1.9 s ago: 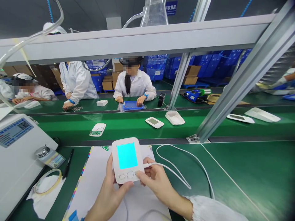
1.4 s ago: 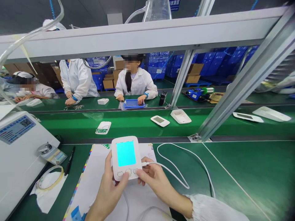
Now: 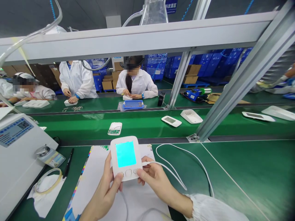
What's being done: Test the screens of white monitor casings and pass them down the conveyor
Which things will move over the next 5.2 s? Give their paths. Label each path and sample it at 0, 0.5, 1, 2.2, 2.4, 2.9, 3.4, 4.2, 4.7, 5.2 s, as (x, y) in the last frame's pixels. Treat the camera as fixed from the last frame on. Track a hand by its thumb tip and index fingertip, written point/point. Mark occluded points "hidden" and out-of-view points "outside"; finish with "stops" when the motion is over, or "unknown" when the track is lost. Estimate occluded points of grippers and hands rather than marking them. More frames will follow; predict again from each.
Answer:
white monitor casing: (126, 158) (126, 158) (104, 132) (131, 127) stops
white monitor casing: (115, 128) (115, 128) (115, 128) (126, 163) (127, 163) (128, 164) (130, 154) (126, 157) (126, 158) (122, 151)
white monitor casing: (43, 128) (43, 128) (43, 128) (43, 128) (43, 128) (43, 128) (43, 128) (43, 128) (43, 128) (78, 132)
white USB cable: (170, 170) (169, 170) (164, 184) (171, 177) (172, 177) (170, 182) (172, 167) (170, 168) (171, 169) (168, 166)
left hand: (121, 170)/(112, 151) (122, 170)/(113, 150) (103, 137)/(102, 134) (125, 162)/(127, 152) (125, 164)/(127, 152) (126, 165)/(130, 158) (127, 168)/(116, 148) (130, 173)/(115, 149) (131, 173)/(113, 147) (95, 136)/(93, 133)
right hand: (137, 169)/(138, 170) (138, 167)/(138, 170) (136, 162)/(137, 179) (140, 162)/(147, 184) (140, 162)/(146, 184) (139, 163)/(145, 187) (138, 164)/(138, 168) (136, 169)/(136, 167) (136, 168)/(140, 167) (137, 161)/(141, 164)

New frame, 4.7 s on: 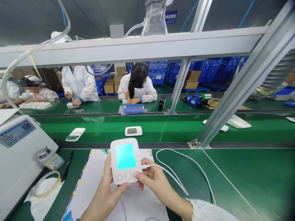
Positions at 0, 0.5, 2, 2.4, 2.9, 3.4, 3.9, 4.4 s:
white monitor casing: (75, 134) (78, 134) (95, 170) stops
left hand: (130, 178)/(113, 151) (95, 139)/(94, 135) (129, 172)/(113, 153) (130, 173)/(112, 152) (131, 175)/(112, 154) (125, 169)/(115, 152) stops
right hand: (135, 172)/(139, 171) (136, 165)/(141, 169) (137, 168)/(140, 168) (135, 169)/(139, 170) (134, 170)/(140, 171) (133, 171)/(138, 173) (136, 168)/(138, 172) (135, 168)/(138, 171)

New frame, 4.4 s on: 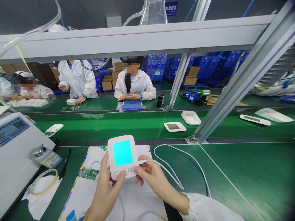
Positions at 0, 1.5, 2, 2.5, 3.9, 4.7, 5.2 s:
white monitor casing: (123, 157) (113, 125) stops
white monitor casing: (92, 168) (93, 168) (114, 162) (120, 160) (125, 158) (125, 156) (124, 155)
white monitor casing: (54, 130) (54, 130) (54, 130) (54, 130) hidden (89, 169) (89, 169)
white USB cable: (167, 169) (166, 177) (167, 175) (168, 176) (170, 164) (172, 167) (168, 166)
left hand: (124, 166)/(112, 150) (102, 161)/(100, 159) (110, 155)/(109, 149) (116, 158)/(113, 147) unknown
right hand: (133, 165)/(135, 168) (136, 164)/(142, 188) (139, 163)/(143, 187) (139, 163)/(142, 186) (136, 160)/(138, 166) (138, 163)/(137, 164) (135, 166)/(138, 162)

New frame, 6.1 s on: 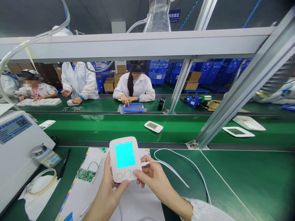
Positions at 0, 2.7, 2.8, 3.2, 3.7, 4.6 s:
white monitor casing: (125, 159) (123, 160) (124, 159) (124, 158) (132, 118) (132, 118)
white monitor casing: (89, 169) (89, 169) (89, 169) (89, 169) (89, 169) (116, 167)
white USB cable: (171, 168) (168, 171) (169, 170) (169, 170) (166, 179) (169, 179)
left hand: (129, 174)/(111, 152) (125, 170)/(112, 150) (122, 170)/(112, 150) (122, 169)/(113, 150) (104, 141)/(104, 138) (114, 159)/(107, 155)
right hand: (134, 169)/(140, 167) (134, 169)/(137, 169) (134, 167)/(138, 168) (135, 168)/(137, 168) (138, 166)/(141, 190) (139, 166)/(143, 190)

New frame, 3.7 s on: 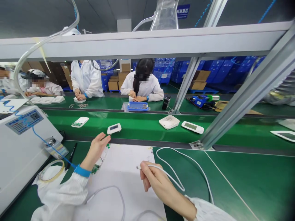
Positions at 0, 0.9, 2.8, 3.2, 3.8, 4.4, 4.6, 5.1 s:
white monitor casing: (99, 162) (120, 160) (128, 146) (132, 143) (128, 151) stops
white monitor casing: (80, 122) (80, 122) hidden (97, 151) (91, 164) stops
white USB cable: (168, 175) (171, 174) (168, 162) (174, 163) (171, 166) stops
left hand: (109, 137)/(108, 135) (118, 154)/(111, 150) unknown
right hand: (141, 161)/(143, 183) (142, 161)/(145, 184) (138, 156)/(139, 162) (142, 155)/(142, 161) (139, 160)/(139, 161) (135, 164)/(138, 164) stops

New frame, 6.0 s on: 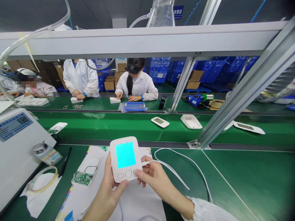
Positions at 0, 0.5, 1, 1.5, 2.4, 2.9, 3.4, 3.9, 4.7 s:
white monitor casing: (126, 159) (126, 160) (123, 161) (125, 160) (127, 159) (117, 149) (123, 129) stops
white monitor casing: (86, 171) (86, 171) (86, 171) (86, 171) (86, 171) (86, 171) (89, 169) (120, 171) (123, 170)
white USB cable: (172, 168) (174, 169) (168, 173) (170, 171) (169, 171) (174, 172) (169, 179) (172, 181) (170, 190)
left hand: (127, 174)/(112, 151) (128, 175)/(114, 152) (124, 169)/(112, 151) (126, 171)/(113, 151) (121, 171)/(111, 150) (114, 150)/(111, 144) (98, 172)/(93, 162) (118, 167)/(125, 161) (124, 170)/(129, 162)
right hand: (134, 169)/(139, 167) (133, 168)/(141, 169) (134, 169)/(136, 171) (135, 169)/(137, 171) (136, 168)/(138, 169) (144, 160)/(149, 184) (140, 165)/(145, 190) (142, 168)/(147, 196) (140, 171)/(145, 195)

